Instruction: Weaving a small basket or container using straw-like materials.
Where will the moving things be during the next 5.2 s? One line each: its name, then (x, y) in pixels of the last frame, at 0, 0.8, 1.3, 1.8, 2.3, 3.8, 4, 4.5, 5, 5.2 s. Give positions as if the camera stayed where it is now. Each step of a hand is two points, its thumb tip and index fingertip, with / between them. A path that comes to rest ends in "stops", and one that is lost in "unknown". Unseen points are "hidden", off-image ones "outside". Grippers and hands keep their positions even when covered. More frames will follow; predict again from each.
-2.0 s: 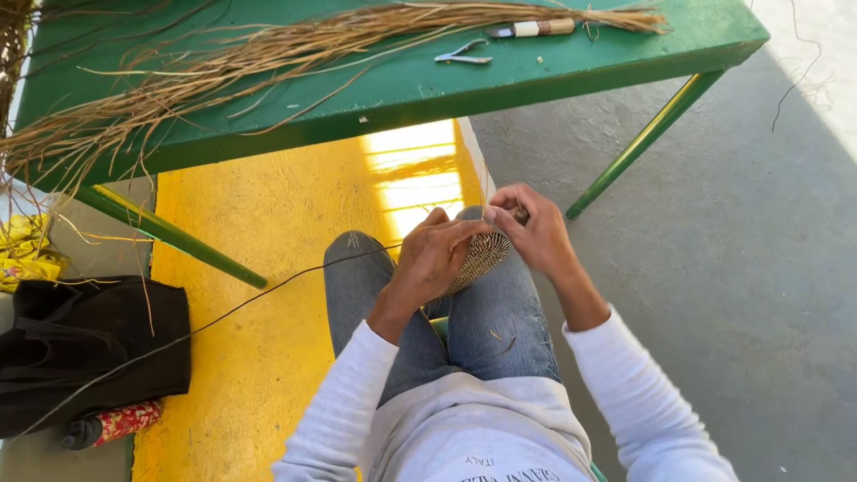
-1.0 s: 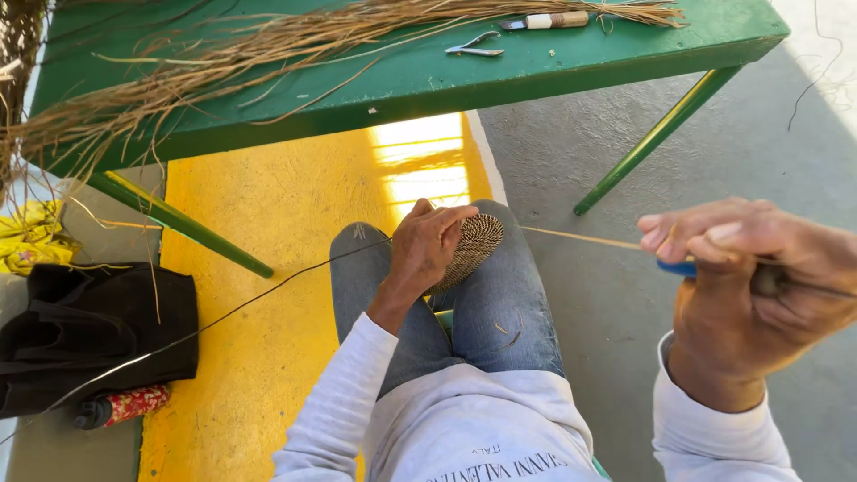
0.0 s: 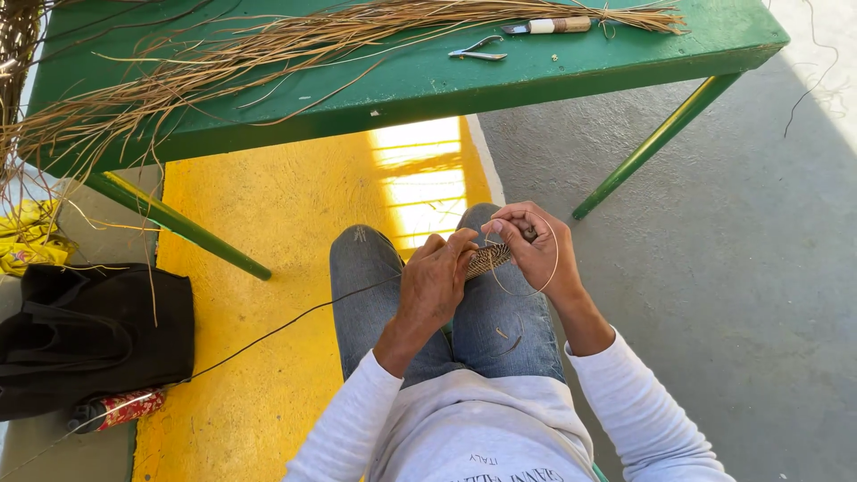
small woven straw piece: (482, 258) (482, 260) (483, 260) (486, 262) (482, 263) (482, 260) (491, 249) stops
blue-handled awl: (524, 229) (528, 230) (523, 236) (521, 241) (532, 262) (519, 253) (556, 250) (763, 311) (556, 224) (543, 227)
light straw weaving strand: (536, 291) (539, 295) (540, 291) (529, 273) (538, 186) (497, 211) (520, 235) (600, 258) (544, 267) (558, 273)
left hand: (475, 255)/(472, 233) (477, 257)/(473, 239) (478, 258)/(476, 243) (482, 258)/(482, 244) (485, 237)/(486, 228) (488, 239)/(498, 222) (485, 238)/(497, 221) (493, 240)/(503, 223) (488, 250)/(495, 210) (491, 253)/(497, 211)
right hand: (496, 221)/(495, 216) (498, 223)/(498, 217) (495, 230)/(492, 228) (493, 239)/(491, 240) (501, 248)/(503, 233) (498, 243)/(501, 235) (521, 235)/(523, 228) (727, 254)/(752, 263) (526, 211)/(523, 204) (514, 217)/(514, 211)

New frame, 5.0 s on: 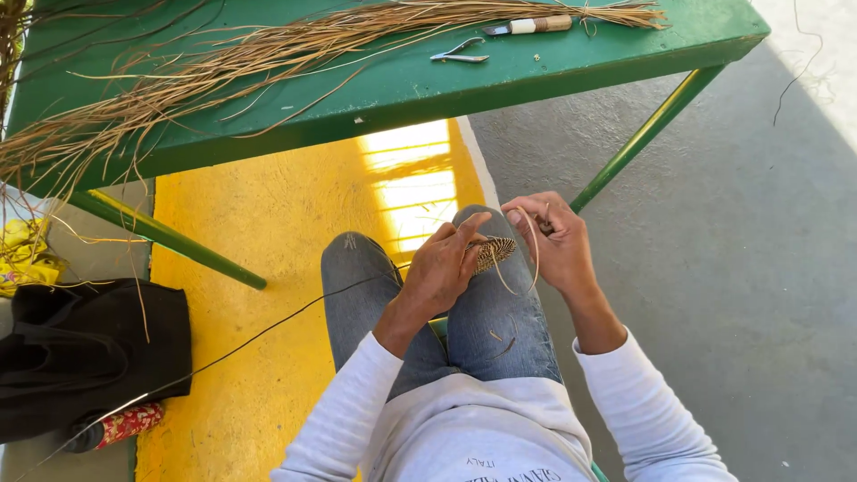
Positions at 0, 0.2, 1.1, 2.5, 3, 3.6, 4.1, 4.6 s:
small woven straw piece: (486, 252) (488, 254) (487, 255) (486, 254) (473, 238) (473, 243) (483, 248) (476, 244)
blue-handled awl: (545, 225) (533, 228) (525, 230) (546, 263) (501, 286) (495, 288) (498, 287) (493, 280)
light straw weaving strand: (534, 268) (549, 274) (547, 272) (510, 276) (556, 211) (551, 205) (567, 215) (535, 199)
left hand: (478, 252)/(484, 213) (482, 255)/(486, 213) (484, 260)/(486, 211) (479, 258)/(472, 247) (468, 246)/(456, 238) (472, 257)/(461, 254) (485, 265)/(477, 263) (474, 257)/(464, 253)
right hand: (515, 213)/(511, 206) (503, 218)/(503, 213) (500, 224)/(499, 220) (524, 223)/(518, 223) (497, 292)/(495, 258) (495, 280)/(483, 260) (498, 287)/(493, 267) (494, 284)/(480, 254)

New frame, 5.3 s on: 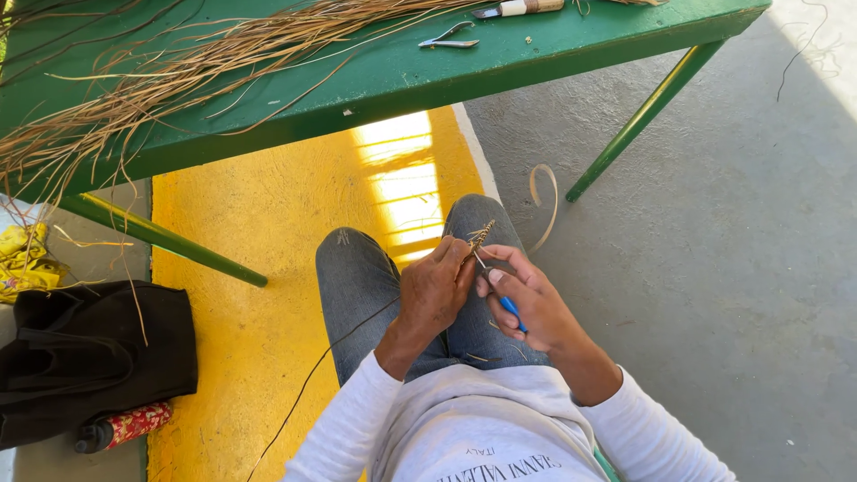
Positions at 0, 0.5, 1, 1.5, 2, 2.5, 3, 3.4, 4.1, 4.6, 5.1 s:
small woven straw piece: (474, 240) (470, 239) (472, 237) (472, 235) (475, 231) (476, 235) (479, 232) (480, 232) (482, 233) (483, 233) (459, 272)
blue-handled awl: (497, 287) (485, 277) (486, 274) (487, 271) (494, 278) (489, 271) (492, 268) (489, 271) (493, 273) (499, 284) (527, 274)
light straw weaving strand: (554, 201) (557, 189) (562, 194) (571, 190) (561, 189) (579, 189) (576, 187) (584, 186) (594, 194) (586, 189) (592, 324)
left hand: (473, 260)/(465, 257) (468, 258)/(459, 253) (468, 253)/(457, 254) (467, 252)/(456, 251) (468, 252)/(457, 248) (469, 253)/(458, 252) (474, 252)/(460, 252) (473, 253)/(461, 254) (474, 253)/(463, 251) (477, 255)/(467, 250) (456, 286)/(448, 276)
right hand: (495, 276)/(480, 254) (484, 281)/(475, 251) (488, 279)/(476, 248) (488, 278)/(475, 248) (492, 269)/(477, 246) (487, 281)/(479, 249) (494, 273)/(482, 246) (487, 280)/(480, 250) (490, 280)/(482, 249) (494, 272)/(482, 253) (504, 270)/(503, 253)

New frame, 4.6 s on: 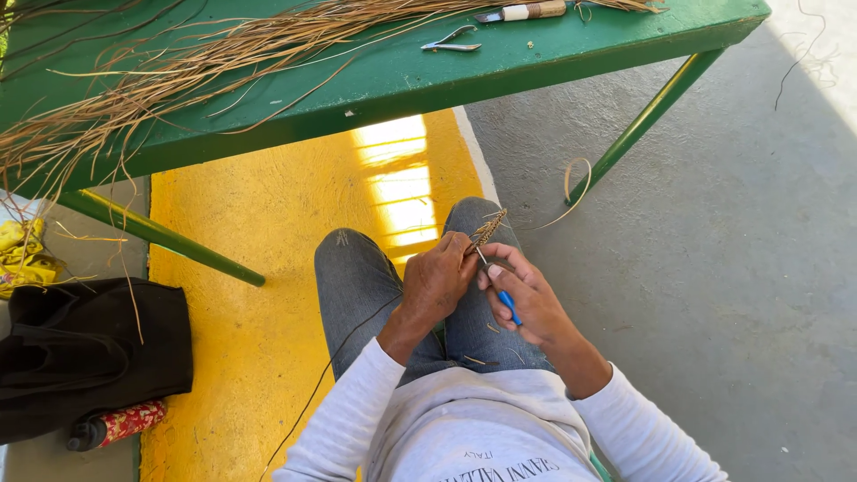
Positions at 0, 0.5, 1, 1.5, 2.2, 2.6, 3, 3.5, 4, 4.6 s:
small woven straw piece: (482, 233) (458, 272) (442, 288) (447, 281) (442, 279) (442, 279) (441, 280) (449, 280) (442, 277) (456, 267)
blue-handled awl: (497, 284) (525, 275) (524, 299) (526, 301) (513, 300) (519, 297) (516, 302) (521, 295) (527, 278) (522, 262)
light straw weaving strand: (585, 190) (589, 325) (575, 369) (571, 369) (541, 387) (550, 383) (548, 386) (554, 380) (558, 356) (555, 316)
left hand: (476, 254)/(465, 250) (454, 286)/(446, 275) (472, 311)/(461, 306) (479, 305)/(465, 297) (479, 299)/(464, 302) (476, 300)/(463, 292) (475, 299)/(460, 304) (473, 304)/(464, 287) (483, 276)/(488, 268) (485, 253)/(481, 247)
right hand: (492, 272)/(480, 253) (502, 270)/(502, 253) (496, 302)/(493, 291) (495, 300)/(493, 287) (485, 290)/(489, 282) (491, 295)/(487, 285) (490, 296)/(486, 287) (493, 295)/(491, 281) (502, 280)/(499, 272) (496, 260)/(502, 238)

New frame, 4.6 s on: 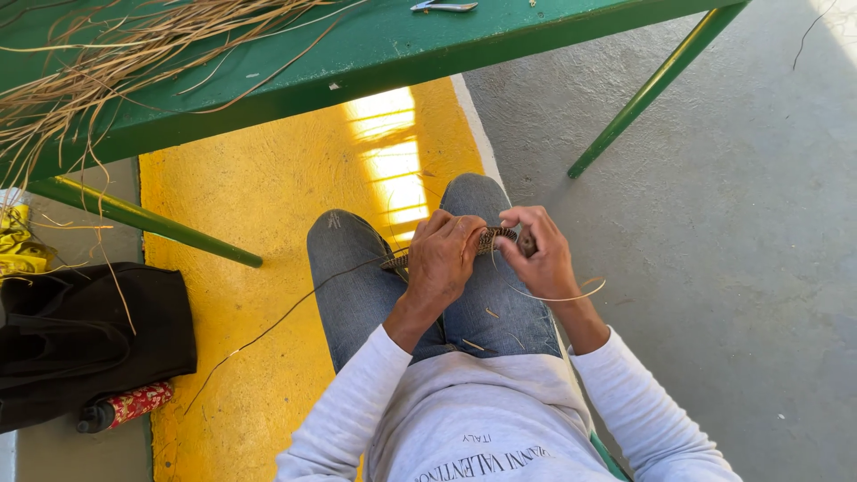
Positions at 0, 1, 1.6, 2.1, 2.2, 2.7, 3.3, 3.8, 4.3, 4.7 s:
blue-handled awl: (525, 242) (634, 216) (552, 226) (542, 232) (542, 235) (536, 242) (537, 230) (526, 237) (546, 241) (748, 265)
light straw weaving strand: (560, 299) (604, 269) (575, 279) (562, 277) (564, 278) (561, 218) (543, 184) (503, 155) (497, 185) (586, 232)
left hand: (486, 234)/(482, 227) (497, 239)/(492, 232) (496, 253)/(494, 241) (495, 254)/(493, 239) (495, 254)/(493, 241) (485, 242)/(492, 234) (490, 242)/(491, 237) (481, 224)/(499, 202) (488, 229)/(502, 200) (491, 235)/(501, 210)
right hand: (498, 240)/(504, 217) (607, 183)/(610, 175) (527, 213)/(525, 210) (514, 227)/(506, 234) (512, 228)/(505, 237) (506, 246)/(507, 234) (512, 216)/(514, 215) (503, 221)/(507, 212) (517, 228)/(518, 221) (700, 215)/(720, 212)

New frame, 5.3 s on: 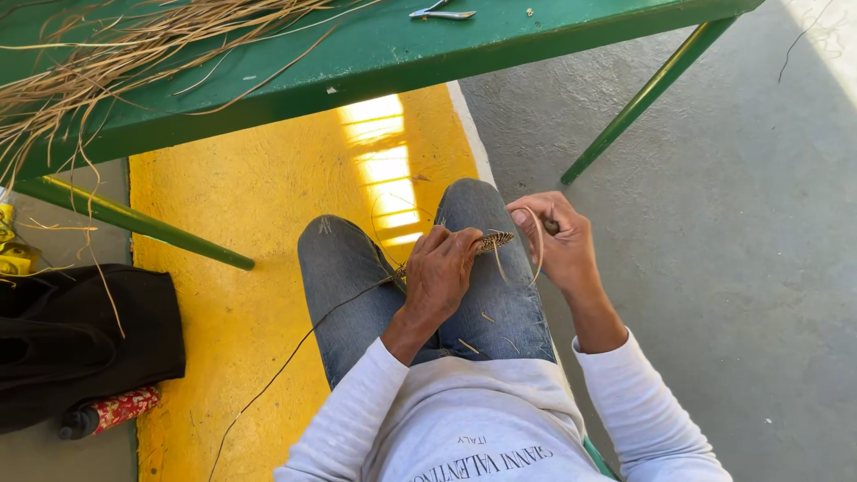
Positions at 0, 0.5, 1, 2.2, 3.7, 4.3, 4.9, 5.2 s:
blue-handled awl: (549, 226) (534, 231) (534, 240) (525, 241) (519, 252) (702, 262) (528, 225) (525, 226)
light straw weaving strand: (538, 261) (553, 276) (544, 253) (538, 198) (501, 186) (569, 244) (536, 254) (534, 256)
left hand: (481, 248)/(478, 236) (484, 254)/(480, 243) (484, 254)/(481, 243) (462, 249)/(474, 228) (484, 238)/(478, 233) (479, 244)/(478, 233) (471, 248)/(478, 233) (471, 250)/(478, 232)
right hand: (521, 213)/(516, 205) (505, 223)/(505, 218) (500, 228)/(494, 236) (496, 238)/(495, 230) (498, 235)/(500, 229) (663, 214)/(694, 208) (499, 212)/(499, 208) (498, 216)/(498, 212)

